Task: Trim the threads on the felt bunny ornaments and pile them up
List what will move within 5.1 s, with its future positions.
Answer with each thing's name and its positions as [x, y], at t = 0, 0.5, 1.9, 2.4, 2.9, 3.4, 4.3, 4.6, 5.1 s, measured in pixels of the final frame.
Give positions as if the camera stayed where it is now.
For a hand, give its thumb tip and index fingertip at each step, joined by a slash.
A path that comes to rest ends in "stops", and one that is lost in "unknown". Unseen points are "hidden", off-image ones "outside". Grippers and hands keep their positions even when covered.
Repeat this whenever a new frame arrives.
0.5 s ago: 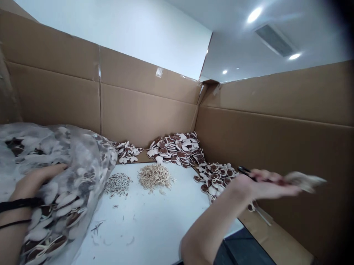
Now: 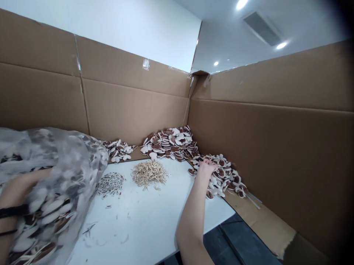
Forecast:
brown felt bunny ornament: hidden hidden [110, 142] [103, 145] [100, 145] [100, 145] [105, 145] [103, 150] [103, 154]
black thread snips: hidden [169, 145] hidden hidden hidden hidden hidden hidden [120, 178]
small white label: hidden hidden [119, 149] [114, 150] [112, 149] [111, 148] hidden hidden [108, 173]

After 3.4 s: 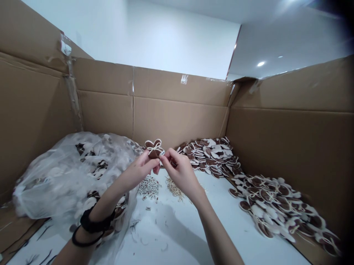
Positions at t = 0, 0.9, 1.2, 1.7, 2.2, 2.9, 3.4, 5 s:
brown felt bunny ornament: [154, 150] [158, 151] [162, 155] [164, 159] [134, 138] [148, 147] [150, 149] hidden
black thread snips: hidden hidden hidden [178, 183] [183, 169] hidden hidden [264, 188]
small white label: [162, 154] hidden hidden [167, 176] [173, 153] [156, 159] hidden hidden
left hand: [159, 160]/[158, 163] [163, 153]/[159, 163] [169, 160]/[162, 167] [168, 163]/[156, 175] [135, 138]/[139, 147] [152, 151]/[152, 151] [155, 153]/[156, 151] [155, 185]/[157, 184]
right hand: [161, 156]/[167, 166] [162, 159]/[166, 170] [167, 163]/[172, 181] [174, 162]/[179, 184] [177, 149]/[180, 168] [154, 157]/[156, 164] [156, 151]/[157, 159] [270, 170]/[264, 167]

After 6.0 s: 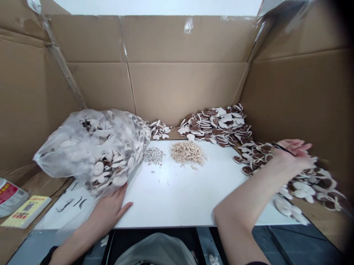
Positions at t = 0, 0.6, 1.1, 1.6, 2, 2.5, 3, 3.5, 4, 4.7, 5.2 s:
brown felt bunny ornament: hidden hidden hidden hidden [109, 160] [161, 125] [151, 118] [151, 119] [153, 119] [150, 119] [151, 123]
black thread snips: hidden [286, 148] [274, 139] [259, 129] [245, 120] [193, 134] [171, 131] [171, 132] [169, 136] hidden hidden
clear plastic bag of ornaments: [97, 149] [99, 150] [101, 150] [100, 153] [76, 144] stops
small white label: hidden hidden hidden hidden hidden hidden [163, 125] [160, 126] [157, 126] [156, 130] [155, 133]
left hand: [131, 200]/[129, 184] [138, 197]/[148, 184] [130, 206]/[145, 207] [101, 172]/[99, 166] [105, 164]/[107, 163] unknown

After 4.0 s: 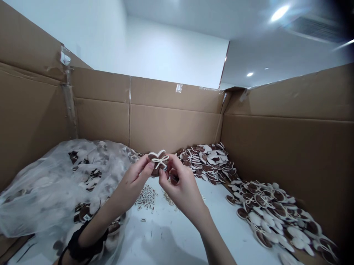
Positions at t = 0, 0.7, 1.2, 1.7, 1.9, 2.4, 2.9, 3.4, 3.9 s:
brown felt bunny ornament: [158, 161] [155, 161] [156, 165] [154, 166] [152, 166] [152, 158] [154, 159] [158, 160] [157, 162]
small white label: [162, 169] [161, 172] [161, 175] [159, 177] [157, 176] [158, 164] [159, 167] [161, 171] [163, 176]
left hand: [156, 160]/[165, 159] [152, 157]/[160, 162] [157, 165]/[167, 159] [154, 172]/[159, 173] [154, 173]/[157, 171] [157, 168]/[160, 158] [161, 169]/[163, 165] [163, 167]/[166, 167] [156, 166]/[154, 171]
right hand: [160, 173]/[158, 163] [163, 163]/[159, 166] [162, 162]/[163, 170] [160, 164]/[163, 170] [160, 163]/[162, 173] [159, 168]/[162, 172] [160, 162]/[166, 170] [161, 167]/[165, 179] [176, 163]/[176, 180]

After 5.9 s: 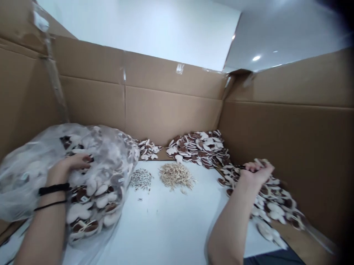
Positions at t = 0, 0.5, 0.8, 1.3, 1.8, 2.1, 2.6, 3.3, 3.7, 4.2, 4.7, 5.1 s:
brown felt bunny ornament: hidden hidden hidden [158, 151] [152, 156] [142, 150] [148, 142] [148, 146] [148, 144] [156, 147] [156, 146] [152, 152]

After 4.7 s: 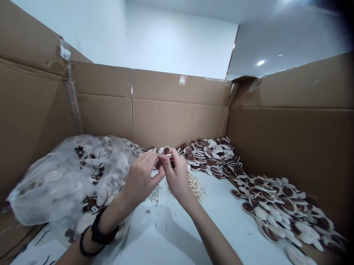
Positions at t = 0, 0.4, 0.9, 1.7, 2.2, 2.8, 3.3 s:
brown felt bunny ornament: [163, 156] [160, 162] [156, 186] [151, 192] [150, 178] [156, 221] [97, 185]
black thread snips: hidden hidden [166, 218] [166, 251] [175, 196] [192, 180] [205, 169]
left hand: [160, 163]/[158, 170] [161, 166]/[156, 177] [157, 177]/[161, 181] [146, 183]/[145, 199] [159, 180]/[153, 195] unknown
right hand: [161, 153]/[164, 163] [167, 154]/[166, 170] [174, 169]/[155, 185] [176, 178]/[177, 212] [154, 186]/[163, 194] [173, 222]/outside [224, 143]/[222, 166]

